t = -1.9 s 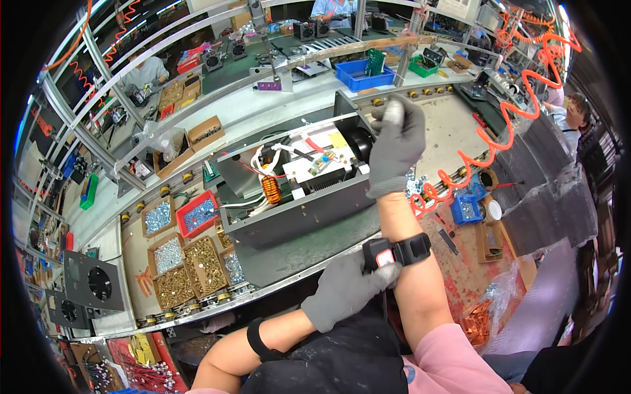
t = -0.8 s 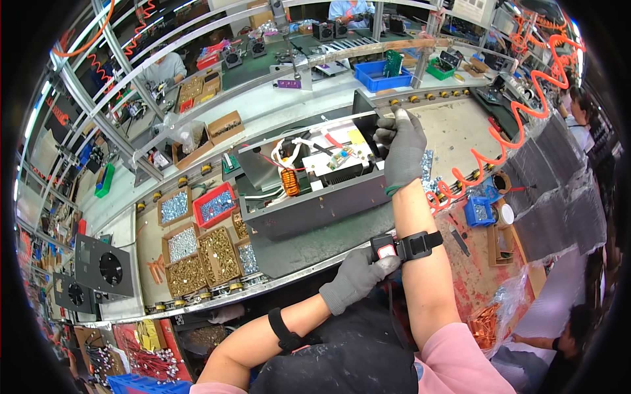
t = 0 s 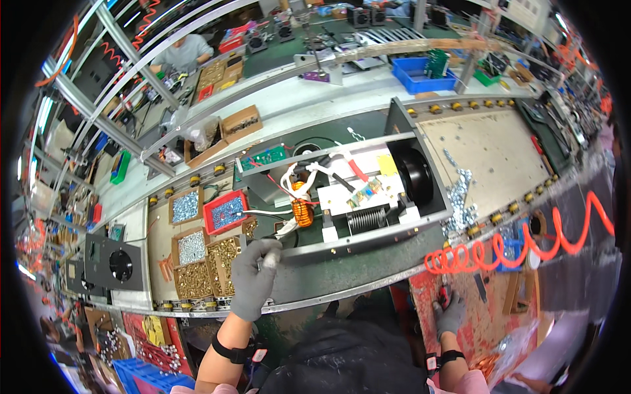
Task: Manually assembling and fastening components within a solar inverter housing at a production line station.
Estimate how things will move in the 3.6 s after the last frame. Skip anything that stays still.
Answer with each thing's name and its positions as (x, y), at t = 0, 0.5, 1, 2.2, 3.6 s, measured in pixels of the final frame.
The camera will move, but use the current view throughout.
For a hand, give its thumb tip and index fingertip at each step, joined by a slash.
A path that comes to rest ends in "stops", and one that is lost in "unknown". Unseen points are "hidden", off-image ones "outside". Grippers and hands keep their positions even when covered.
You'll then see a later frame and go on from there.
red pneumatic screwdriver: (445, 295) (456, 296) (467, 296) (411, 119) (502, 247)
left hand: (278, 255)/(282, 248) (338, 193)/(362, 172) (368, 166)/(378, 152) (289, 217)/(282, 212) (280, 272)/(275, 256)
right hand: (438, 306)/(457, 291) (441, 305)/(456, 289) (455, 300)/(469, 290) (406, 117)/(412, 96) (480, 255)/(491, 250)

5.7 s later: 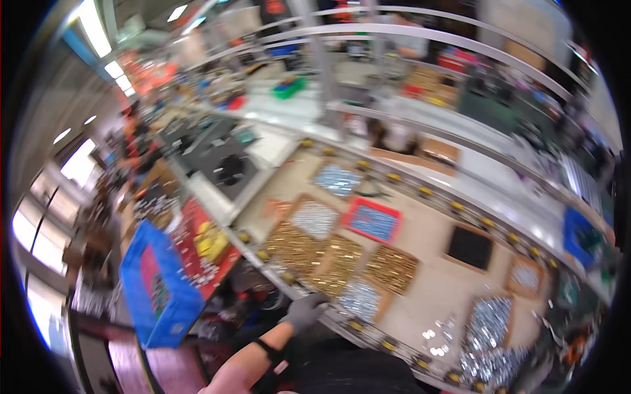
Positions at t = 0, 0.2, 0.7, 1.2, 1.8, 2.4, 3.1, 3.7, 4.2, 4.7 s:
white metal pallet: (251, 163) (251, 163) (231, 166) (241, 175) (278, 202) (281, 208) (272, 204) (274, 206) (316, 228) (420, 280)
dark inverter housing with fan panel and silver coil: (225, 163) (225, 163) (208, 170) (219, 176) (262, 204) (262, 215) (251, 216) (255, 215) (311, 246) (457, 304)
black fan cable: hidden hidden (257, 172) (272, 180) (334, 190) (312, 203) (321, 182) (323, 148) (359, 156) hidden
left hand: (317, 308)/(317, 303) (269, 267)/(266, 262) (235, 224)/(227, 223) (251, 238)/(241, 236) (291, 280)/(289, 272) (277, 278)/(283, 267) (269, 272)/(271, 258) (276, 275)/(276, 258) (302, 309)/(313, 306) (399, 200)/(413, 180)
right hand: (538, 351)/(549, 343) (510, 340)/(519, 330) (484, 310)/(495, 301) (436, 299)/(440, 288) (370, 282)/(375, 274) (319, 209)/(326, 202) (318, 179)/(319, 175) (312, 150)/(312, 132) (367, 142)/(361, 133) (460, 281)/(470, 250)

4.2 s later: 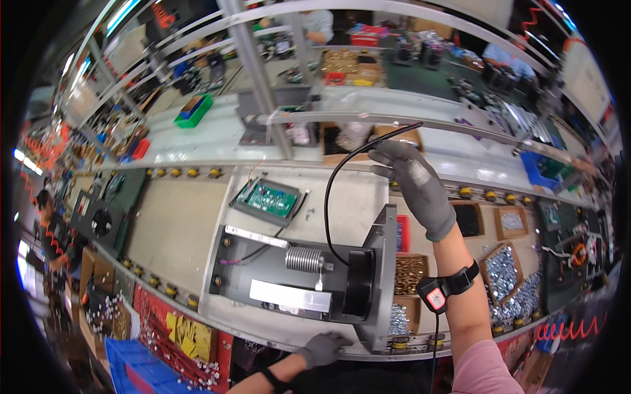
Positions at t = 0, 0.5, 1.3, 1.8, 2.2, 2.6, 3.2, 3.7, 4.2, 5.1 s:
white metal pallet: (301, 256) (425, 267) stops
dark inverter housing with fan panel and silver coil: (306, 278) (493, 280) (493, 280) (493, 280) (474, 285) (472, 284) (471, 285) (462, 277) (490, 277) (493, 287)
black fan cable: (340, 165) hidden hidden (477, 250) (462, 246) (466, 249) (466, 250) (461, 242) (468, 244) (485, 248)
red-handled brush: hidden hidden (570, 330) outside (508, 332) (449, 290) (444, 293) outside hidden hidden
left hand: (343, 352)/(350, 343) (431, 212)/(434, 184) (364, 211)/(363, 206) (438, 234)/(428, 214) (388, 267)/(379, 240) (390, 280)/(381, 250) (388, 281)/(380, 250) (370, 271)/(362, 244) (394, 278)/(382, 260) (400, 309)/(392, 286)
right hand: (416, 163)/(382, 146) (547, 280)/(549, 253) (567, 332)/(574, 331) (548, 383)/(553, 381) (498, 320)/(502, 311) (436, 278)/(437, 271) (435, 284)/(434, 276) (540, 385)/(545, 376) (575, 351)/(580, 345) (538, 346)/(540, 342)

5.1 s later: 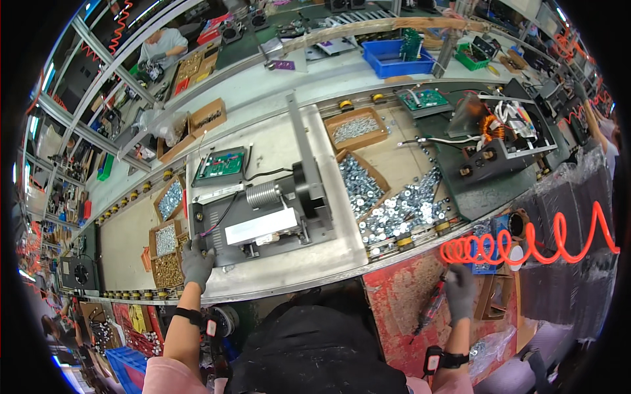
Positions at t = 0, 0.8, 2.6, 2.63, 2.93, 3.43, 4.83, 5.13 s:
dark inverter housing with fan panel and silver coil: (261, 212) (259, 212) (226, 215) stops
black fan cable: (261, 174) (258, 184) (249, 179) stops
bent copper busbar: hidden hidden (145, 224) (149, 220) (169, 209) (193, 198) (189, 198) (185, 197)
left hand: (212, 252)/(198, 235) (204, 251)/(201, 249) (161, 237)/(166, 233) (168, 232)/(173, 227) (193, 227)/(196, 222) (208, 217)/(207, 216) stops
right hand: (453, 274)/(455, 266) (326, 205)/(323, 195) (192, 258)/(197, 248) (195, 260)/(197, 248) (195, 236)/(197, 226) (214, 229)/(215, 222) (218, 224)/(226, 227) (218, 227)/(225, 225)

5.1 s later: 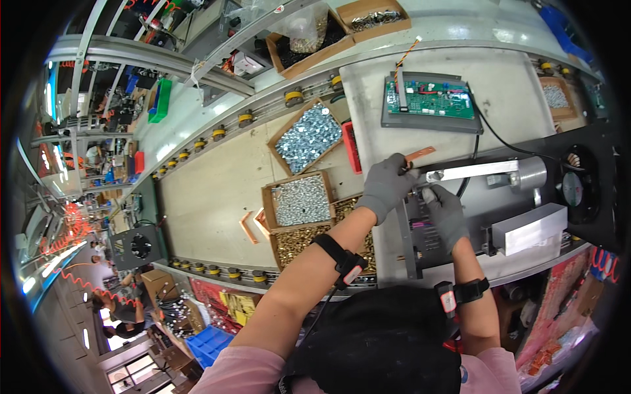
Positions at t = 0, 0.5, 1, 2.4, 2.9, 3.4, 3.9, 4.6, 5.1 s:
bent copper busbar: (417, 156) (398, 161) stops
left hand: (415, 172)/(404, 169) (408, 183)/(401, 165) (429, 275)/(424, 253) (45, 303)/(50, 320) unknown
right hand: (424, 193)/(425, 188) (349, 292)/(346, 283) (323, 272)/(306, 261) (256, 331)/(243, 318) (261, 330)/(232, 318) (261, 334)/(248, 320) (250, 311)/(241, 273) (302, 257)/(307, 272) (302, 264)/(307, 268)

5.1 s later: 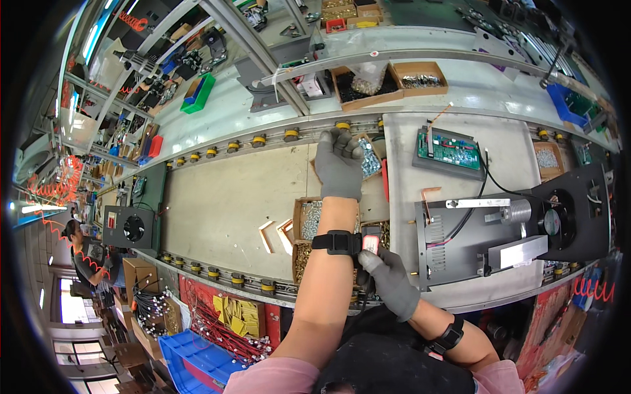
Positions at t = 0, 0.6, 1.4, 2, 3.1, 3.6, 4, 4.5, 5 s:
white metal pallet: (463, 202) (463, 202) (463, 202) (463, 202) (463, 202) (472, 207) (500, 207) (508, 204) (508, 204)
dark inverter housing with fan panel and silver coil: (503, 231) (503, 231) (503, 231) (503, 231) (512, 229) (514, 234) (541, 233) stops
black fan cable: (501, 188) (501, 188) (501, 188) (501, 188) (501, 188) (506, 187) (536, 188) stops
left hand: (323, 134)/(335, 131) (423, 229)/(425, 217) (475, 270)/(467, 273) (477, 274)/(464, 281) (422, 207)/(411, 197) (444, 204)/(433, 193) (421, 198)/(419, 196) (424, 228)/(424, 222) (424, 224)/(422, 219)
right hand: (363, 253)/(357, 263) (502, 163)/(483, 162) (511, 169)/(502, 161) (500, 157)/(491, 151) (503, 202)/(499, 197) (458, 271)/(458, 257) (495, 265)/(493, 252) (502, 265)/(501, 254) (508, 266)/(507, 257)

